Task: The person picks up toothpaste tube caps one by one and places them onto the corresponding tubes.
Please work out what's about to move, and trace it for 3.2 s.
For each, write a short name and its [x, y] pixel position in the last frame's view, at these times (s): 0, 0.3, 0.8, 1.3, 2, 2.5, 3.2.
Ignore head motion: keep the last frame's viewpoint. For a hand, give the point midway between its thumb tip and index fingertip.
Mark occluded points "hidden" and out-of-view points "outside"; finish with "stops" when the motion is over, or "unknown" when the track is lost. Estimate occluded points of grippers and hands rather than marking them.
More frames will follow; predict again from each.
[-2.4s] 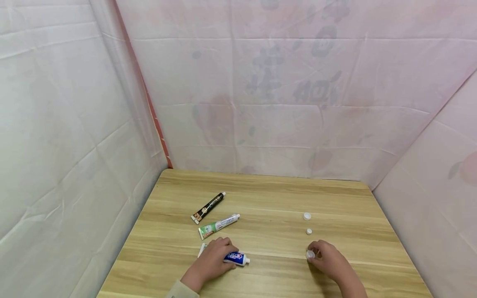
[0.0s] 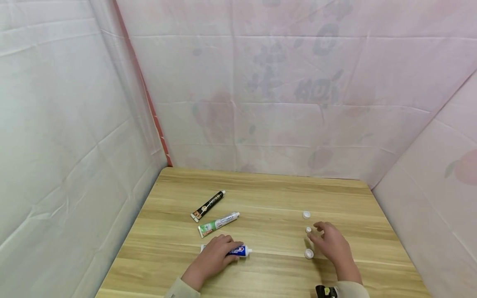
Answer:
blue and green toothpaste tube: [236, 251] [235, 251] [235, 250] [235, 248] [238, 244] [241, 243] [245, 239]
left hand: [246, 254] [246, 254] [246, 252] [246, 251] [248, 246] [251, 245] [256, 240]
right hand: [317, 233] [315, 231] [311, 232] [312, 235] [313, 234] [311, 233] [304, 230]

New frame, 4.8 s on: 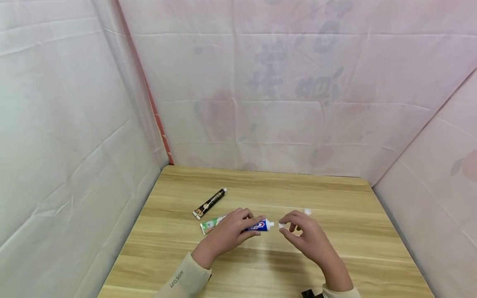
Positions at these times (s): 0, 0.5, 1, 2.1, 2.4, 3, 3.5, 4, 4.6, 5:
small white toothpaste cap: [281, 226] [278, 228] [279, 229] [275, 231] stops

